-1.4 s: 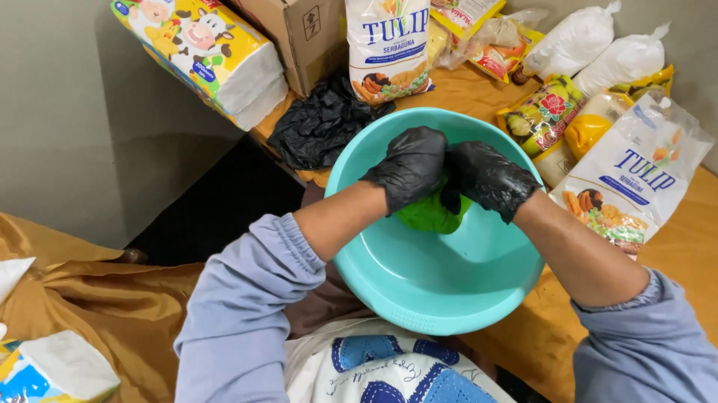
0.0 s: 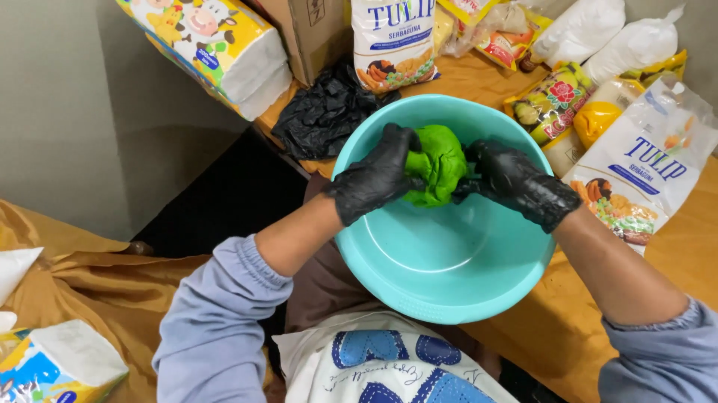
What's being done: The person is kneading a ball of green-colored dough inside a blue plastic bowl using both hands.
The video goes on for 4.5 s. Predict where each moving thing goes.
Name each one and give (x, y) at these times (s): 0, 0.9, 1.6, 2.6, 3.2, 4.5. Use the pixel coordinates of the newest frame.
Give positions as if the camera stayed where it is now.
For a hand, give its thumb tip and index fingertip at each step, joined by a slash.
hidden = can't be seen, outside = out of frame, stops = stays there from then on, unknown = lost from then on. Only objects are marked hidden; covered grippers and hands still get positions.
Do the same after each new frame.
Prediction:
green dough ball: (435, 166) (428, 168) (447, 179) (422, 176) (439, 179) (441, 178)
left hand: (429, 181)/(417, 142) (412, 147)/(391, 141) (471, 167)/(459, 130) (414, 174)/(401, 145) (438, 207)/(429, 158) (437, 204)/(414, 150)
right hand: (457, 185)/(464, 146) (438, 175)/(437, 133) (450, 206)/(466, 148) (421, 185)/(430, 139) (457, 200)/(470, 164) (450, 204)/(461, 160)

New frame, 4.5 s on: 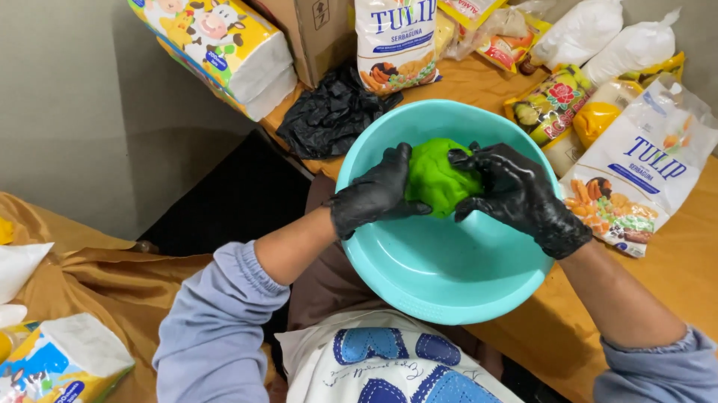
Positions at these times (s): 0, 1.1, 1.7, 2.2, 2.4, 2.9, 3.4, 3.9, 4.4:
green dough ball: (441, 177) (381, 202) (385, 237) (388, 189) (416, 186) (415, 237) (382, 216) (462, 238) (447, 233)
left hand: (438, 202)/(415, 149) (366, 186)/(369, 144) (354, 196)/(349, 144) (356, 177)/(342, 136) (346, 195)/(337, 142) (353, 197)/(344, 147) (345, 202)/(336, 145) (344, 204)/(330, 150) (347, 206)/(333, 145)
right hand: (451, 201)/(461, 158) (379, 225)/(380, 177) (383, 253)/(369, 230) (384, 200)/(378, 166) (408, 180)/(404, 163) (427, 270)/(377, 224) (366, 238)/(359, 178) (504, 258)/(436, 215) (457, 236)/(429, 198)

